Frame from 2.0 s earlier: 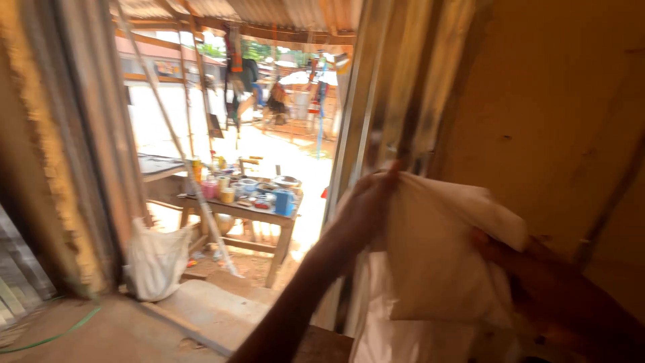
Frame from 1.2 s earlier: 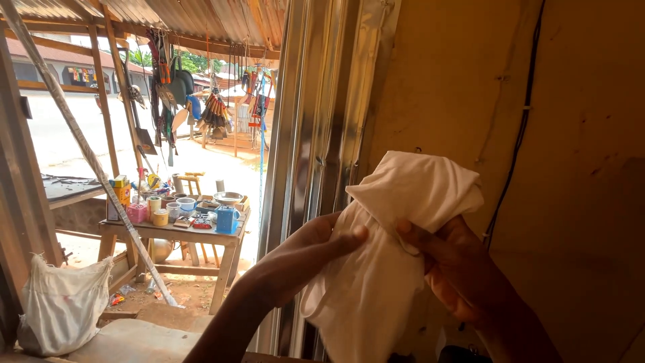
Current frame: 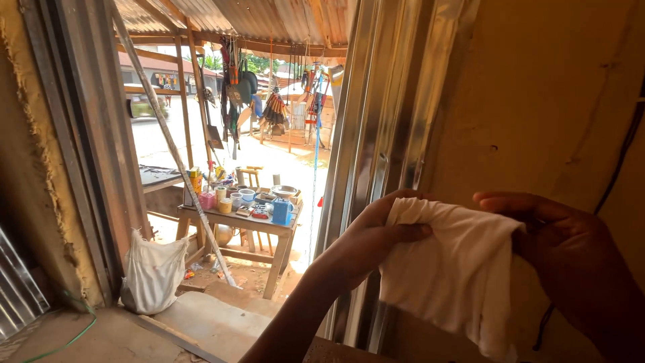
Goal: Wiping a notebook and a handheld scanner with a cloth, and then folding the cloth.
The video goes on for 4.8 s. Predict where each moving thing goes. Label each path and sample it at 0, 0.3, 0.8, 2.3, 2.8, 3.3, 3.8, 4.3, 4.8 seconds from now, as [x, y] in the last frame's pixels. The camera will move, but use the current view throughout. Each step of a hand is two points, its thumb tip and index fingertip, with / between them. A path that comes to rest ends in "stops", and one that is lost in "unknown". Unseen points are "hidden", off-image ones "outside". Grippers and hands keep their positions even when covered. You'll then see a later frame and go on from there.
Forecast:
white wiping cloth: [451, 264] [444, 255] [468, 267] [453, 236] [459, 245] [451, 249] [451, 255] [455, 262] [478, 272]
left hand: [426, 228]/[431, 206] [418, 225]/[426, 195] [441, 248]/[438, 219] [395, 182]/[434, 198] [405, 187]/[439, 204] [420, 205]/[452, 208] [419, 199]/[443, 197] [427, 205]/[452, 202] [454, 221]/[484, 230]
right hand: [504, 228]/[488, 204] [514, 216]/[462, 199] [496, 226]/[483, 223] [492, 206]/[467, 206] [493, 211]/[477, 203] [490, 218]/[463, 208] [498, 220]/[472, 208] [512, 222]/[479, 213] [491, 225]/[507, 192]

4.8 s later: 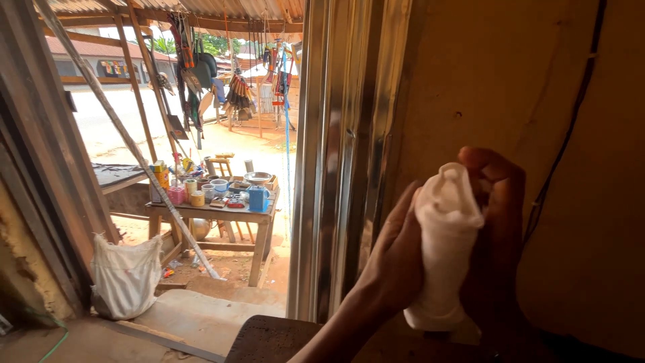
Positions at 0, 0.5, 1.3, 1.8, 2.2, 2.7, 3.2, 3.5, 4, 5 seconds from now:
white wiping cloth: [445, 247] [420, 202] outside [422, 357] [375, 356] outside outside outside outside [274, 350]
left hand: [419, 198]/[449, 204] [401, 178]/[401, 177] [443, 341]/[435, 329] [422, 329]/[410, 319] [395, 329]/[392, 315] [360, 247]/[358, 254] [395, 270]/[399, 275] [425, 265]/[423, 270] [489, 262]/[480, 259] [404, 334]/[408, 333]
right hand: [455, 198]/[469, 163] [435, 197]/[423, 181] [451, 226]/[447, 224] [433, 262]/[422, 255] [395, 324]/[385, 285] outside/[343, 353] outside outside/[310, 352] outside/[350, 352] outside/[283, 346]

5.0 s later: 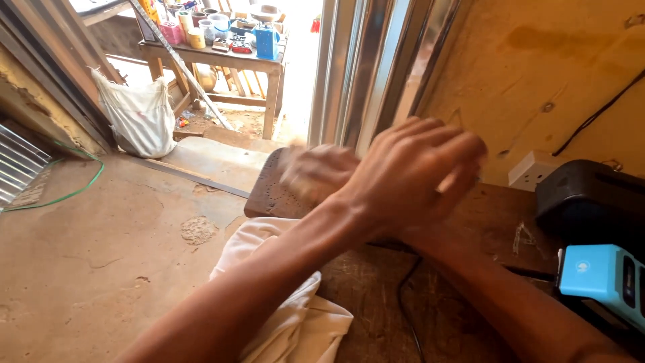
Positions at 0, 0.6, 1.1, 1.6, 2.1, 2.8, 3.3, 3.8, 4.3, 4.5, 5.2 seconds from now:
white wiping cloth: [302, 173] [322, 186] [446, 217] [438, 167] [440, 153] [421, 170] [426, 164] [423, 148] [367, 196] [374, 192] [378, 244]
left hand: [474, 161]/[478, 161] [478, 185]/[468, 188] [449, 176]/[445, 149] [426, 139]/[402, 130] [417, 126]/[381, 103] [423, 143]/[405, 120] [423, 157]/[418, 146] [441, 156]/[430, 131] [413, 225]/[409, 200] [402, 213]/[382, 190] [404, 144]/[414, 137]
right hand: [335, 200]/[313, 170] [347, 231]/[324, 196] [462, 186]/[439, 180] [457, 170]/[438, 158] [465, 175]/[469, 157] [426, 194]/[444, 169] [448, 181]/[470, 151] [444, 198]/[463, 133] [437, 220]/[439, 188] [443, 208]/[443, 182] [379, 247]/[375, 201]

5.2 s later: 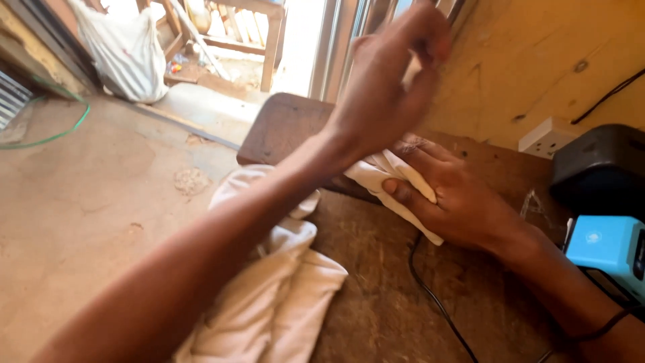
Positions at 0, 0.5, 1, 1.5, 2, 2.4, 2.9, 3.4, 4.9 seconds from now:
white wiping cloth: [385, 184] [288, 154] [336, 93] [284, 142] [302, 119] [286, 129] [460, 104] [423, 118] [409, 83]
left hand: [425, 68]/[439, 58] [532, 177]/[562, 164] [529, 184]/[556, 170] [534, 186]/[553, 175] [494, 85]/[509, 77] [495, 72]/[501, 69] [471, 90]/[427, 22] [444, 68]/[439, 86] [402, 34]/[424, 58]
right hand: [386, 185]/[384, 138] [536, 182]/[541, 174] [537, 189]/[535, 183] [553, 157]/[553, 149] [496, 113]/[501, 106] [316, 156]/[282, 138] [484, 99]/[479, 73] [455, 101]/[452, 76] [411, 129]/[416, 80]

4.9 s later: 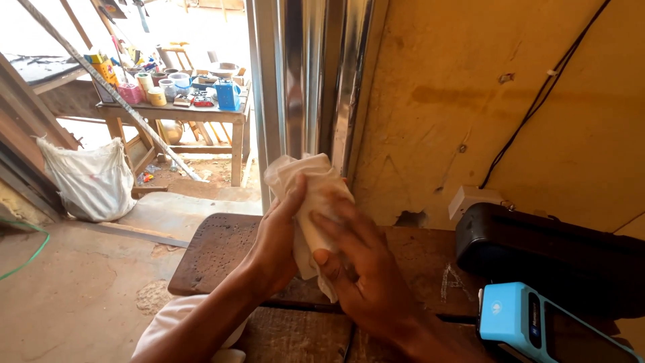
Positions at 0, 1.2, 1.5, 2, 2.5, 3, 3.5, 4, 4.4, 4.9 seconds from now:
white wiping cloth: [314, 212] [616, 362] [599, 356] [568, 321] [353, 248] [352, 241] [355, 250] [359, 253] [360, 254] [366, 244]
blue handheld scanner: [549, 328] [549, 328] [552, 327] [509, 274] [324, 209] [318, 211] [319, 214] [320, 217] [315, 216] [319, 212]
left hand: [298, 179]/[330, 183] [439, 324]/[448, 281] [456, 333]/[448, 283] [480, 317]/[460, 238] [285, 171]/[309, 164] [304, 175]/[313, 167] [304, 172]/[318, 170] [303, 175]/[322, 172] [302, 174]/[325, 177] [305, 171]/[337, 179]
right hand: [319, 255]/[319, 210] outside/[607, 345] outside/[597, 336] [521, 351]/[541, 290] [357, 244]/[335, 194] [349, 246]/[340, 181] [349, 247]/[338, 184] [353, 250]/[343, 189] [350, 246]/[339, 186] [355, 238]/[344, 187]

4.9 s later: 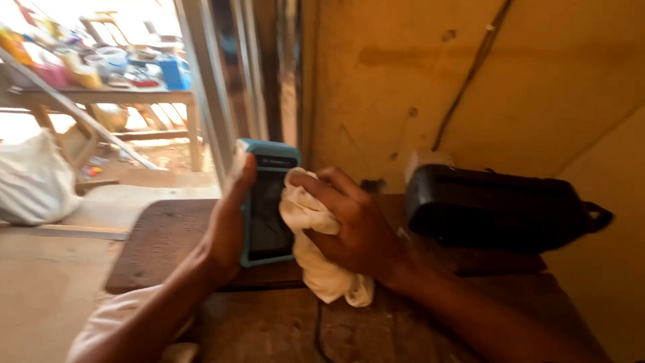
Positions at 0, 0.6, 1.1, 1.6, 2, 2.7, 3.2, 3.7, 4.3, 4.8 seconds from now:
white wiping cloth: [317, 234] [318, 237] [315, 239] [318, 237] [318, 238] [318, 237] [315, 244] [321, 248] [320, 258] [321, 253]
blue handheld scanner: [268, 204] [273, 203] [272, 202] [274, 198] [275, 204] [278, 201] [269, 203] [271, 211] stops
left hand: [245, 161]/[286, 167] [252, 162]/[293, 168] [249, 161]/[288, 167] [254, 158]/[296, 166] [254, 159]/[295, 168] [254, 161]/[278, 159] [247, 162]/[294, 174] [246, 166]/[288, 171] [236, 171]/[271, 169] [240, 165]/[271, 161]
right hand: [306, 229]/[289, 176] [307, 222]/[292, 177] [305, 225]/[286, 181] [306, 226]/[292, 178] [305, 225]/[291, 172] [309, 222]/[292, 174] [305, 232]/[288, 172] [311, 238]/[289, 179] [308, 244]/[286, 189] [304, 233]/[284, 180]

